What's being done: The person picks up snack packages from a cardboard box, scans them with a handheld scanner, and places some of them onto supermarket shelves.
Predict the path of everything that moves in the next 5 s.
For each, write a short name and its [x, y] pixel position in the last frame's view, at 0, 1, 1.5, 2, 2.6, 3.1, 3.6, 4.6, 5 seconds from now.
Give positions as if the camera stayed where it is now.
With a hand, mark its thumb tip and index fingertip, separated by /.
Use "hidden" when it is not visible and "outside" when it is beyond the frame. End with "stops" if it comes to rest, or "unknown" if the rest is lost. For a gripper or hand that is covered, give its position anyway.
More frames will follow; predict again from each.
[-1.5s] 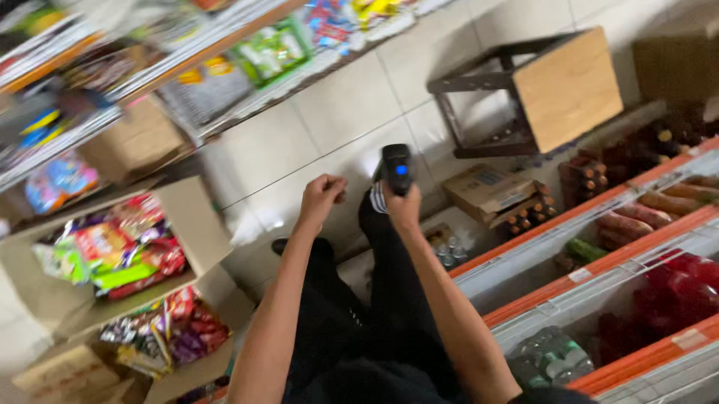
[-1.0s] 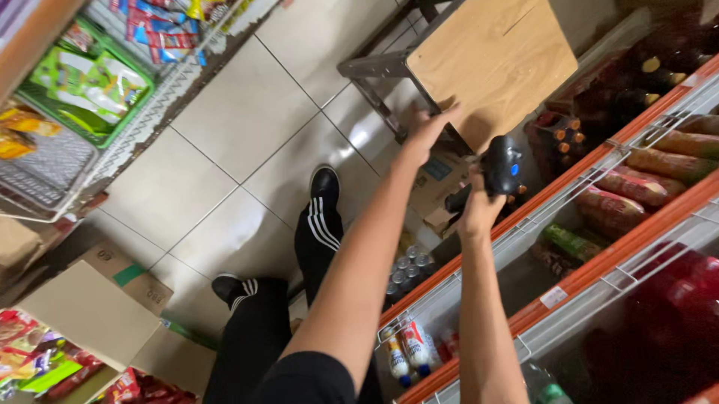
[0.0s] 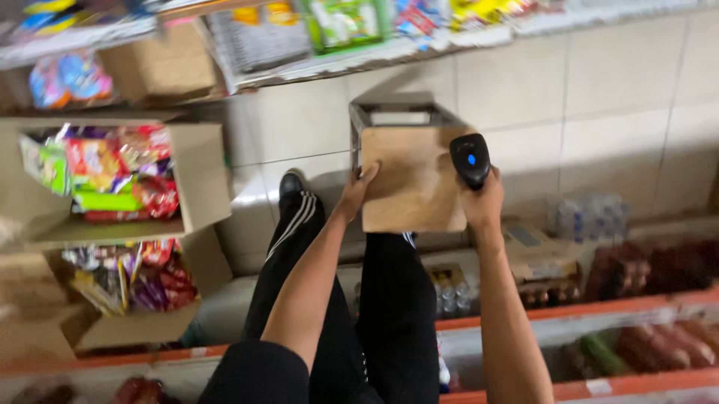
black handheld barcode scanner: [471, 160] [235, 166] [170, 191] [141, 144] [109, 156] [82, 134] [88, 136] [79, 131] [77, 194]
stool with wooden seat: [411, 171] [82, 275] stops
open cardboard box of biscuit packs and green snacks: [112, 180] [112, 180] [117, 186] [94, 192] [117, 190] [99, 188] stops
UBM Mini Assorted biscuit box: [95, 163] [95, 163] [95, 163] [95, 163] [95, 163] [95, 163] [95, 163] [65, 184] [61, 230]
left hand: [376, 170]/[377, 165] [235, 206]/[237, 201] [166, 217]/[174, 216] [198, 204]/[193, 197] [216, 177]/[212, 173] [218, 189]/[201, 181] [155, 176]/[140, 180] [84, 169]/[59, 194] [74, 218]/[51, 243]
right hand: [458, 179]/[472, 166] [247, 182]/[248, 171] [176, 202]/[177, 189] [149, 160]/[151, 154] [124, 170]/[121, 162] [104, 147]/[109, 141] [110, 145]/[96, 137] [94, 145]/[89, 131] [94, 207]/[100, 198]

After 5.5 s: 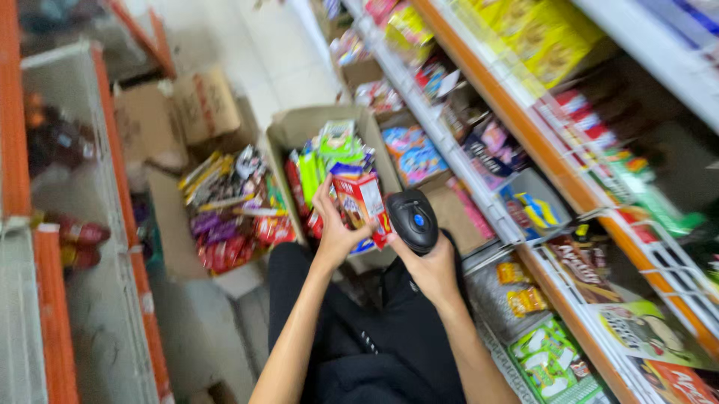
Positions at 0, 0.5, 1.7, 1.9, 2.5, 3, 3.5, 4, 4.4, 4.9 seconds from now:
black handheld barcode scanner: [412, 221] [570, 99] outside outside outside [385, 154] [376, 210] [388, 184] [379, 174] [393, 231]
UBM Mini Assorted biscuit box: [359, 204] [493, 69] outside outside outside stops
red and cream Good Time cookie pack: [367, 210] [367, 210] [367, 210] [367, 210] [367, 210] [367, 210] [367, 210] [376, 217] [358, 195] [341, 241]
left hand: [377, 221]/[327, 176] [505, 126]/[455, 19] outside outside outside [353, 178]/[352, 172] [356, 220]/[347, 210] [373, 223]/[362, 216] [353, 199]/[336, 188] [324, 228]/[339, 224]
right hand: [392, 238]/[400, 227] [496, 105]/[522, 95] outside outside outside [377, 168]/[388, 151] [380, 221]/[383, 212] [386, 198]/[389, 192] [373, 185]/[373, 183] [383, 241]/[377, 237]

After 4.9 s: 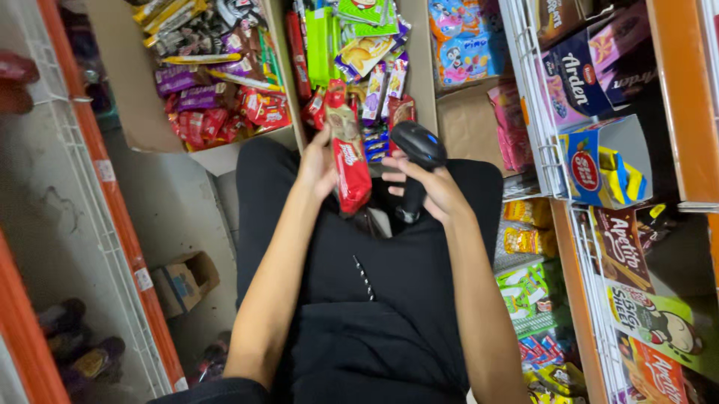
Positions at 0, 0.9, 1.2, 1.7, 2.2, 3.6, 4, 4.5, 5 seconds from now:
black handheld barcode scanner: [418, 151] [412, 230] [416, 228] [385, 187] [525, 143] outside outside hidden hidden
red and cream Good Time cookie pack: [346, 148] [344, 163] [340, 162] [357, 178] [467, 83] outside hidden hidden hidden
left hand: [325, 123]/[346, 122] [338, 131]/[364, 134] [331, 128]/[357, 130] [363, 137]/[364, 138] [464, 105]/[441, 39] outside unknown
right hand: [402, 163]/[394, 153] [402, 263]/[412, 233] [408, 255]/[417, 231] [358, 207]/[386, 189] [474, 151]/[505, 124] outside unknown

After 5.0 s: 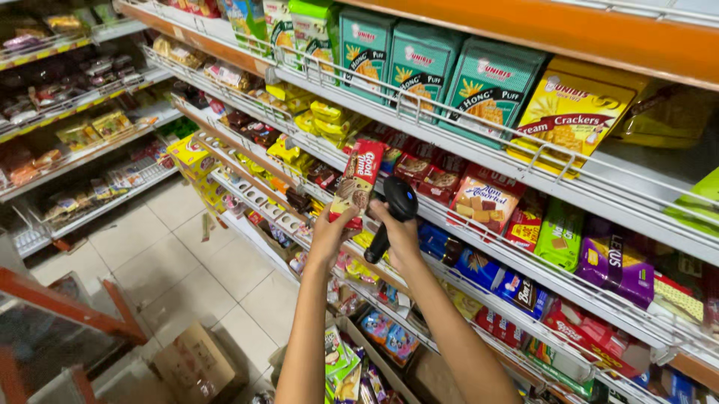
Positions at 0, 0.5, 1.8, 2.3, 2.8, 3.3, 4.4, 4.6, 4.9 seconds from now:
black handheld barcode scanner: [397, 204] [414, 211] [403, 403] outside [424, 403] [430, 402] outside outside outside
open cardboard box of biscuit packs and green snacks: [354, 370] [354, 370] [354, 370] outside outside outside [346, 390] stops
red and cream Good Time cookie pack: [356, 185] [351, 139] hidden hidden hidden hidden hidden hidden hidden
left hand: [353, 211]/[349, 202] [359, 149]/[332, 151] outside outside outside outside outside outside outside
right hand: [376, 206]/[382, 203] [394, 213]/[396, 209] outside outside outside outside outside outside outside

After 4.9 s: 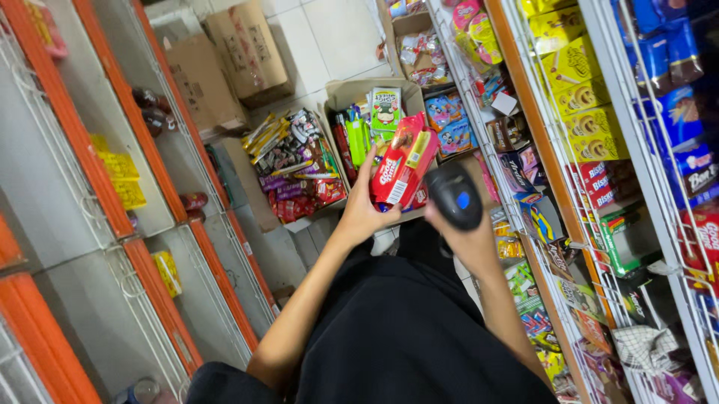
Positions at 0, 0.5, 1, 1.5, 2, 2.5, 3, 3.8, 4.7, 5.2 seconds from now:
black handheld barcode scanner: [454, 198] [504, 148] [571, 66] [591, 103] [579, 98] [538, 126] [445, 208] [438, 216] [447, 199] [456, 252]
red rainbow Good Time cookie pack: [403, 164] [488, 129] [536, 79] outside outside hidden hidden hidden hidden hidden
dark red Good Time cookie pack: [417, 189] [417, 189] [417, 189] [417, 189] [417, 189] [417, 189] [417, 189] [417, 189] [416, 206] [402, 231]
left hand: [399, 209]/[374, 148] [475, 194]/[460, 131] [511, 48]/[481, 6] [553, 11]/outside outside outside [395, 206]/[393, 200] [416, 201]/[404, 190] [418, 213]/[416, 199] [399, 233]/[413, 226]
right hand: [427, 213]/[434, 195] [490, 151]/[464, 138] [557, 85]/[522, 70] [634, 71]/[584, 77] [599, 86]/[561, 94] [523, 130]/[517, 124] [434, 217]/[445, 213] [428, 222]/[434, 220] [438, 207]/[435, 199] [456, 264]/[454, 249]

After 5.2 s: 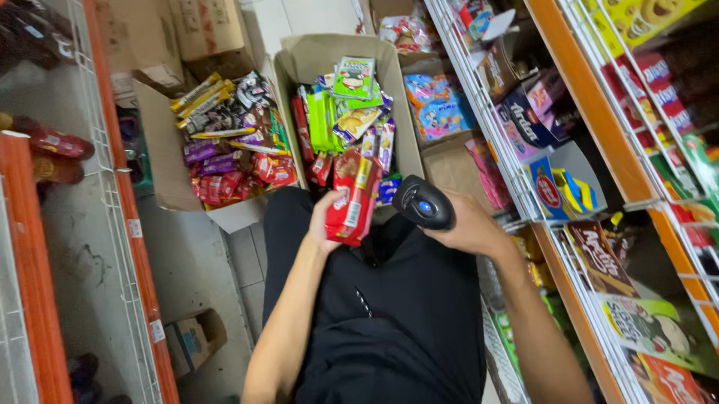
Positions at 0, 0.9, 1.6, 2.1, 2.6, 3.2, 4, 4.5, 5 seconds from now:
black handheld barcode scanner: [424, 204] [491, 174] outside outside outside outside outside [437, 67] [410, 129]
dark red Good Time cookie pack: [352, 199] [388, 155] outside hidden hidden hidden hidden hidden hidden
left hand: [341, 191]/[366, 189] [389, 178]/[383, 109] outside unknown
right hand: [423, 227]/[420, 200] [465, 194]/[460, 169] outside outside outside outside outside [417, 79]/[421, 72] [395, 139]/[399, 135]

